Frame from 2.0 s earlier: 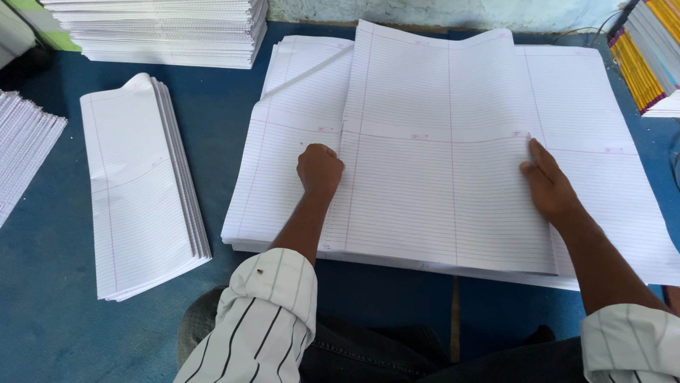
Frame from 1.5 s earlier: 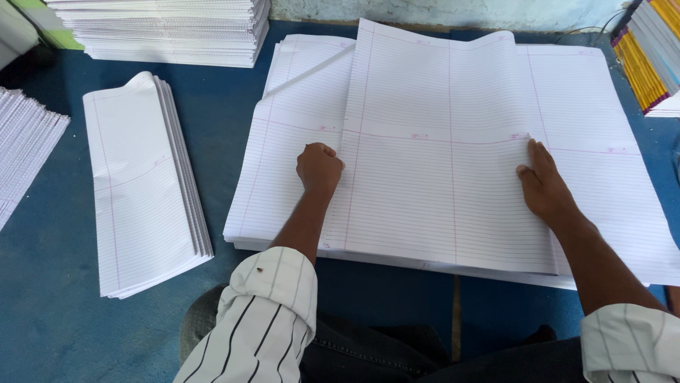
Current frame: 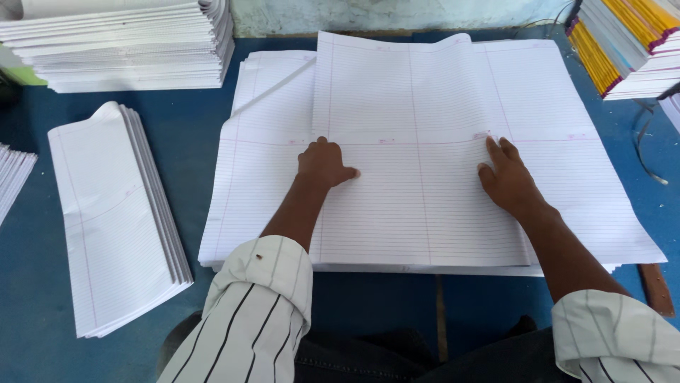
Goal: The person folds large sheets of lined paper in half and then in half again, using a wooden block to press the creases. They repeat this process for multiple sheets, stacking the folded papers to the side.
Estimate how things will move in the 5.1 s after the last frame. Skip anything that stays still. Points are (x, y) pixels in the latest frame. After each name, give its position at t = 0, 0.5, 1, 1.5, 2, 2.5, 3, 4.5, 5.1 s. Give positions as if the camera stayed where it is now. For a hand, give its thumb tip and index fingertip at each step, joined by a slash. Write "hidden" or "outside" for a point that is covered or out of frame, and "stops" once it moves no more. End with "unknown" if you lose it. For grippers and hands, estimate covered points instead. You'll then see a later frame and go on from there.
brown wooden block: (653, 283) (653, 283) (653, 283) (662, 284) outside (638, 145) (516, 137) (497, 92) (483, 72)
left hand: (354, 175)/(331, 163) (358, 181)/(338, 148) (358, 180)/(338, 144) (356, 182)/(355, 140) (358, 177)/(380, 143) (394, 190)/(378, 142) (394, 190)/(378, 142) (397, 194)/(384, 139) (395, 194)/(382, 136)
right hand: (482, 166)/(493, 139) (534, 157)/(537, 150) (659, 208)/(658, 200) (630, 271)/(655, 270) (646, 266)/(664, 264) (617, 163)/(619, 146) (497, 155)/(493, 131) (491, 119)/(492, 101) (484, 103)/(484, 85)

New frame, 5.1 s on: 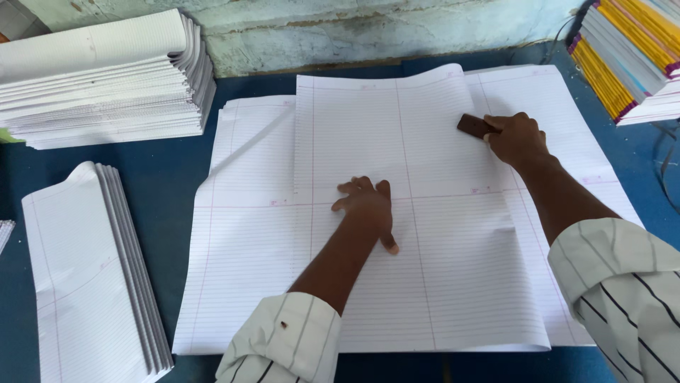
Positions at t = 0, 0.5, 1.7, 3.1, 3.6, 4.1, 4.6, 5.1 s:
brown wooden block: (481, 130) (477, 112) (473, 89) (483, 125) (492, 150) (500, 178) (509, 206) (519, 232)
left hand: (393, 254)/(375, 185) (390, 252)/(386, 170) (391, 259)/(386, 171) (390, 255)/(384, 175) (393, 255)/(381, 189) (391, 254)/(385, 218) stops
right hand: (487, 139)/(485, 119) (481, 120)/(481, 103) (474, 96)/(477, 82) (488, 132)/(488, 115) (497, 161)/(498, 141) (507, 188)/(505, 167) (517, 214)/(507, 193) (530, 242)/(516, 219)

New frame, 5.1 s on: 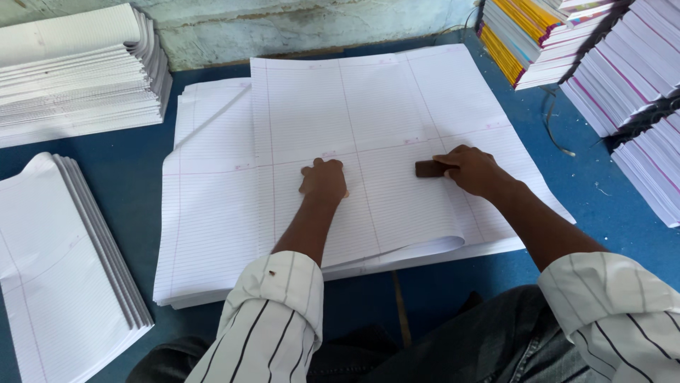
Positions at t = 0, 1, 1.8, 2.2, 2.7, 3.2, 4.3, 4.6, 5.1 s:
brown wooden block: (439, 168) (449, 199) (461, 227) (464, 230) (469, 235) (471, 184) (518, 182) (506, 171) (506, 171)
left hand: (345, 196)/(339, 171) (345, 197)/(337, 171) (345, 195)/(330, 169) (346, 194)/(330, 168) (347, 194)/(331, 169) (346, 194)/(331, 168) (345, 191)/(329, 168) (341, 191)/(327, 174) (257, 183)/(249, 180)
right hand: (447, 174)/(436, 159) (460, 202)/(442, 192) (474, 228)/(453, 219) (477, 231)/(454, 221) (480, 234)/(457, 224) (481, 190)/(470, 177) (467, 159)/(472, 143) (441, 164)/(452, 154) (430, 165)/(438, 162)

